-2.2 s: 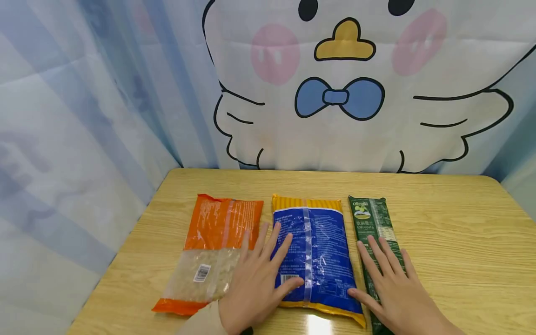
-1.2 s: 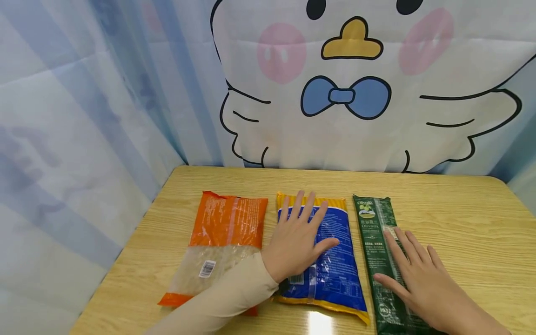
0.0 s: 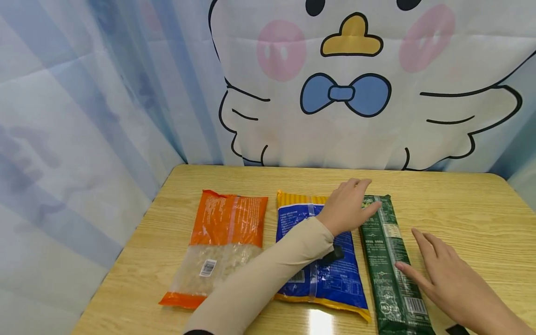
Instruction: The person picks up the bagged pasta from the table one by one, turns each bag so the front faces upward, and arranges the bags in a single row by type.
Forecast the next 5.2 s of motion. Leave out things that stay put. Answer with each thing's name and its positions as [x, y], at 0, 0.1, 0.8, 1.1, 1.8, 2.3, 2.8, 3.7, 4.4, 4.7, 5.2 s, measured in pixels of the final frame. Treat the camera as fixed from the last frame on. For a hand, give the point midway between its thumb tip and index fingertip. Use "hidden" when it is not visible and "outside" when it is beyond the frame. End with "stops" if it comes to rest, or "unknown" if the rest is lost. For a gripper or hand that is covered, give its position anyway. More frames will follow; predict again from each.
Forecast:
green Olivoila spaghetti pack: [387, 256] [387, 256] [387, 256] [389, 259] [395, 257] [398, 257] [400, 256] [395, 250] [392, 247] [394, 245] [396, 241]
left hand: [376, 191] [378, 190] [370, 188] [371, 198] [377, 209] [381, 210] [383, 205] [380, 194] [382, 190] [378, 190] [376, 196]
right hand: [404, 243] [405, 243] [406, 253] [403, 260] [404, 263] [409, 256] [409, 255] [398, 242] [396, 240] [398, 238] [401, 234]

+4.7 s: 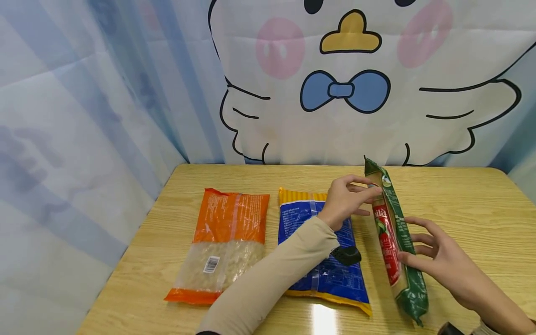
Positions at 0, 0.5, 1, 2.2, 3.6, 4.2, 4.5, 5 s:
green Olivoila spaghetti pack: [394, 239] [396, 235] [393, 234] [393, 231] [403, 229] [404, 230] [405, 231] [410, 233]
left hand: [378, 186] [376, 192] [375, 192] [371, 191] [382, 200] [384, 197] [384, 198] [386, 201]
right hand: [399, 233] [401, 229] [398, 227] [402, 231] [419, 223] [417, 228] [419, 231] [422, 233]

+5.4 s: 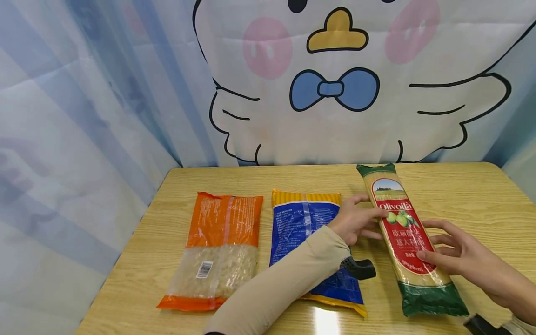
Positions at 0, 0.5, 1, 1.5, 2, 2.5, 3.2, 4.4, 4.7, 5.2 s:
green Olivoila spaghetti pack: [406, 235] [412, 244] [416, 248] stops
left hand: [384, 204] [390, 213] [394, 217] [389, 211] [376, 201] [341, 191] [292, 196] [278, 205] stops
right hand: [418, 233] [425, 241] [428, 245] [431, 245] [420, 234] [395, 232] [365, 230] [343, 240] [339, 239] [338, 240]

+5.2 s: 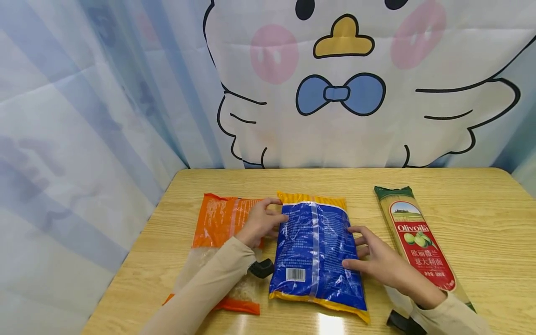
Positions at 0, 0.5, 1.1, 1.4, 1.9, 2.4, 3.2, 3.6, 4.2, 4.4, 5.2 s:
blue and yellow orecchiette bag: [317, 251] [315, 248] [311, 240] [313, 236] [319, 235] [314, 235] [315, 240] [321, 234] [324, 229] [328, 228] [324, 226]
left hand: [287, 209] [287, 200] [294, 183] [297, 179] [311, 179] [317, 184] [301, 190] [286, 200] [296, 213] [297, 211] [293, 207]
right hand: [343, 244] [342, 244] [338, 235] [334, 229] [327, 226] [323, 226] [330, 228] [341, 219] [344, 217] [347, 213] [350, 222]

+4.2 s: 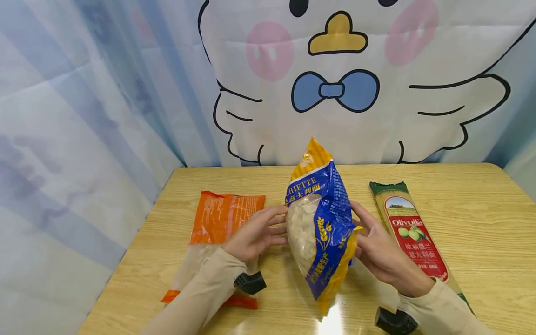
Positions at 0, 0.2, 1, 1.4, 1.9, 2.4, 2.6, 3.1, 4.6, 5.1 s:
blue and yellow orecchiette bag: [319, 224] [323, 223] [319, 222] [308, 219] [307, 218] [310, 227] [311, 228] [314, 229] [325, 235] [325, 236]
left hand: [292, 209] [293, 207] [289, 203] [282, 200] [279, 192] [282, 190] [284, 191] [281, 188] [288, 192] [290, 195]
right hand: [339, 212] [342, 208] [345, 217] [344, 224] [342, 224] [345, 227] [346, 227] [349, 224] [359, 240] [359, 246]

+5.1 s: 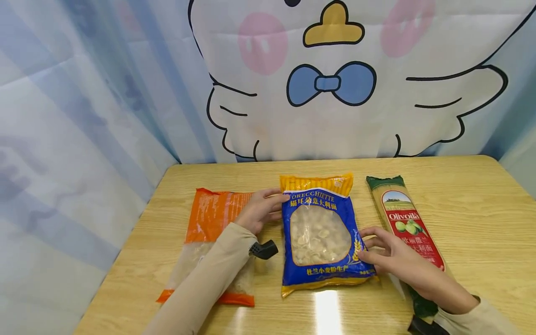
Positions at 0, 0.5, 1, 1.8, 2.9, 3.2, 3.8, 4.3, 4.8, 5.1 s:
left hand: [286, 192] [276, 191] [253, 189] [221, 188] [189, 199] [195, 203] [195, 208] [194, 206] [192, 205] [191, 203]
right hand: [357, 242] [360, 227] [341, 219] [298, 226] [254, 252] [246, 259] stops

